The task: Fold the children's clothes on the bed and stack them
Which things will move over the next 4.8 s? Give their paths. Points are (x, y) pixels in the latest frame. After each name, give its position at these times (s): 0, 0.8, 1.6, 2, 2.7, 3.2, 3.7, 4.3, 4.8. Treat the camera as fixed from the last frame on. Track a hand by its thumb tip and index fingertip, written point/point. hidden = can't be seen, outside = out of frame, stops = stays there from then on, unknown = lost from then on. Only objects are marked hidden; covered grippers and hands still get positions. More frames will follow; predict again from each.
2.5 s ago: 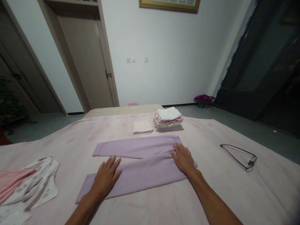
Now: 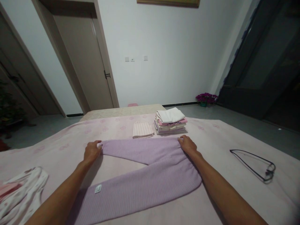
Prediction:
lilac ribbed children's pants: (148, 170) (149, 175) (155, 176) (155, 175) (151, 178) (149, 176) (150, 172) stops
left hand: (103, 145)/(103, 142) (82, 203)/(72, 207) (152, 165)/(149, 171) (150, 166)/(150, 169) (92, 199)/(89, 202) (74, 207)/(70, 210) (124, 206)/(127, 183) (109, 174)/(113, 166) (133, 151)/(132, 144)
right hand: (180, 138)/(181, 138) (192, 164)/(194, 155) (181, 144)/(185, 144) (181, 142)/(184, 143) (190, 158)/(193, 154) (191, 161)/(196, 156) (172, 163)/(172, 152) (171, 152)/(170, 146) (161, 147)/(161, 140)

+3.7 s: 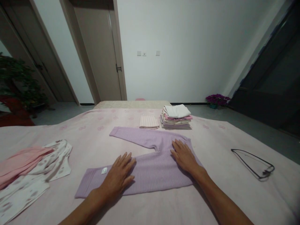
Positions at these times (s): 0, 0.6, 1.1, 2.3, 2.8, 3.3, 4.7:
lilac ribbed children's pants: (151, 159) (151, 159) (151, 159) (151, 159) (151, 159) (151, 159) (144, 164)
left hand: (131, 175)/(134, 160) (120, 152)/(123, 147) (139, 138)/(139, 132) (146, 143)/(148, 140) (130, 134)/(130, 130) (116, 131)/(116, 129) (91, 161)/(90, 162)
right hand: (174, 151)/(174, 143) (173, 142)/(174, 138) (165, 138)/(166, 132) (173, 138)/(175, 133) (170, 140)/(169, 133) (175, 137)/(175, 132) (199, 159)/(194, 157)

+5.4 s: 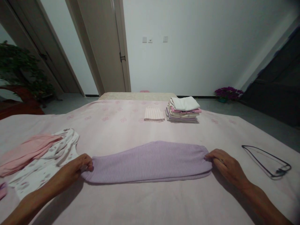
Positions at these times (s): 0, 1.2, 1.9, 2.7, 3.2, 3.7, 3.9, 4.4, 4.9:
lilac ribbed children's pants: (149, 162) (151, 140) stops
left hand: (85, 167)/(90, 169) (105, 132)/(104, 134) (104, 136)/(103, 138) (120, 143)/(120, 139) (130, 147)/(131, 148) (130, 147)/(130, 147) (130, 146)/(129, 147) (128, 148)/(129, 149) (148, 152)/(149, 152)
right hand: (213, 157)/(207, 157) (198, 136)/(199, 133) (200, 144)/(195, 141) (194, 149)/(189, 145) (191, 149)/(189, 149) (193, 151)/(190, 151) (192, 151)/(186, 150) (193, 153)/(188, 153) (177, 147)/(174, 147)

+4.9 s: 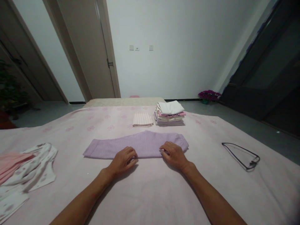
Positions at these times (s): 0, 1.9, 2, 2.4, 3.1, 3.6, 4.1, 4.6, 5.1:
left hand: (136, 160)/(136, 161) (151, 130)/(147, 135) (151, 130)/(148, 135) (148, 131)/(146, 132) (154, 146)/(154, 138) (154, 146)/(154, 138) (126, 138)/(129, 134) (90, 145)/(90, 147) (93, 141)/(92, 144)
right hand: (164, 152)/(161, 151) (165, 141)/(166, 135) (165, 142)/(166, 135) (166, 141)/(167, 135) (181, 135)/(184, 134) (182, 136)/(184, 134) (166, 142)/(167, 135) stops

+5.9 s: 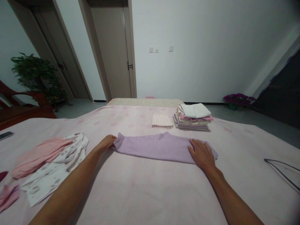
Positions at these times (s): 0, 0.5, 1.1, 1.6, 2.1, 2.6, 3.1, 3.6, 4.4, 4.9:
lilac ribbed children's pants: (160, 147) (160, 147) (161, 146) (160, 146) (159, 146) (159, 146) (159, 146) (166, 144) stops
left hand: (120, 142)/(116, 144) (114, 139)/(111, 142) (117, 137)/(113, 141) (116, 138)/(113, 142) (135, 144)/(135, 138) (129, 143)/(127, 136) (118, 142)/(112, 143) (140, 150)/(138, 147) (144, 153)/(141, 151) (145, 154)/(142, 151)
right hand: (190, 147)/(191, 141) (190, 147)/(190, 141) (191, 147)/(190, 141) (190, 147)/(190, 141) (191, 147)/(190, 141) (190, 147)/(191, 140) (190, 147)/(187, 141) (151, 149)/(151, 140) (154, 152)/(152, 151) (150, 154)/(150, 155)

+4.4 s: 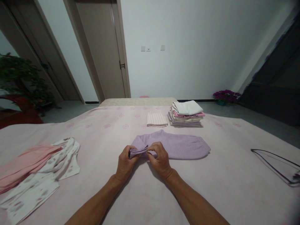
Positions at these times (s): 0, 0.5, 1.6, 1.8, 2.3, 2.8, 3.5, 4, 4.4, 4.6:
lilac ribbed children's pants: (161, 141) (161, 141) (160, 141) (160, 141) (160, 141) (161, 141) (160, 141) (161, 141) (155, 144) (155, 145)
left hand: (140, 153)/(136, 152) (141, 154)/(137, 152) (142, 155)/(140, 154) (141, 155)/(140, 155) (140, 156)/(140, 155) (142, 153)/(142, 156) (141, 155)/(142, 158) (139, 154)/(138, 155) (110, 135)/(110, 137) (114, 137)/(111, 140)
right hand: (149, 152)/(148, 151) (146, 154)/(145, 154) (146, 153)/(146, 151) (145, 154)/(147, 154) (146, 153)/(146, 153) (146, 153)/(146, 155) (144, 154)/(145, 156) (147, 152)/(146, 150) (183, 136)/(184, 132) (187, 140)/(189, 135)

